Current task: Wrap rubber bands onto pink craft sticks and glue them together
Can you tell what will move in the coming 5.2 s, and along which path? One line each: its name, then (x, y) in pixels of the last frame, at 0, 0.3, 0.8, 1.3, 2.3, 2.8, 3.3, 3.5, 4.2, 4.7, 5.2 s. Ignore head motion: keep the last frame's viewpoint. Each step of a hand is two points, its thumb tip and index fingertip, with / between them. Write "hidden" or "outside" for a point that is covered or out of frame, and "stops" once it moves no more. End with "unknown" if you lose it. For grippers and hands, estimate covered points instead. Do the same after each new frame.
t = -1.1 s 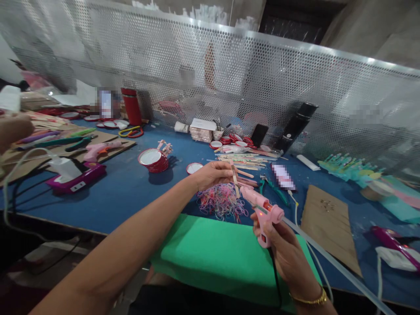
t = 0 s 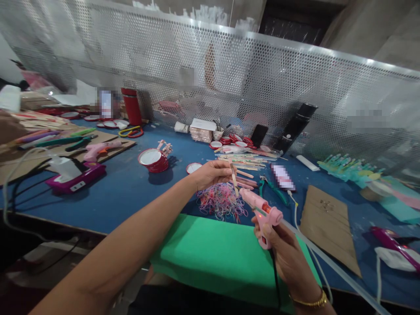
pink hot glue gun: (262, 212) (263, 212) (263, 212) (263, 212) (335, 211) (335, 215) (335, 220) stops
pink craft stick: (234, 179) (234, 179) (234, 179) (233, 178) (230, 170) (226, 169) (223, 180) (221, 183) (248, 161) (247, 162) (243, 163)
red-rimmed white disc: (194, 168) (194, 168) (194, 168) (194, 168) (194, 168) (194, 168) (194, 168) (194, 168) (198, 169) (213, 172) (219, 164)
left hand: (232, 172)/(233, 170) (232, 172)/(233, 170) (232, 171)/(233, 169) (232, 172)/(233, 169) (227, 162)/(228, 160) (222, 159)/(225, 157) (222, 169)/(229, 169) (224, 173)/(232, 174) (201, 177)/(192, 162) (211, 183)/(214, 163) (219, 164)/(217, 153)
right hand: (262, 225)/(258, 227) (263, 225)/(257, 222) (263, 226)/(256, 222) (263, 224)/(257, 226) (337, 218)/(337, 214) (308, 197)/(300, 194) (225, 172)/(226, 179) (222, 177)/(221, 179) (252, 158)/(251, 162) (249, 160)/(248, 161) (249, 159)/(247, 162)

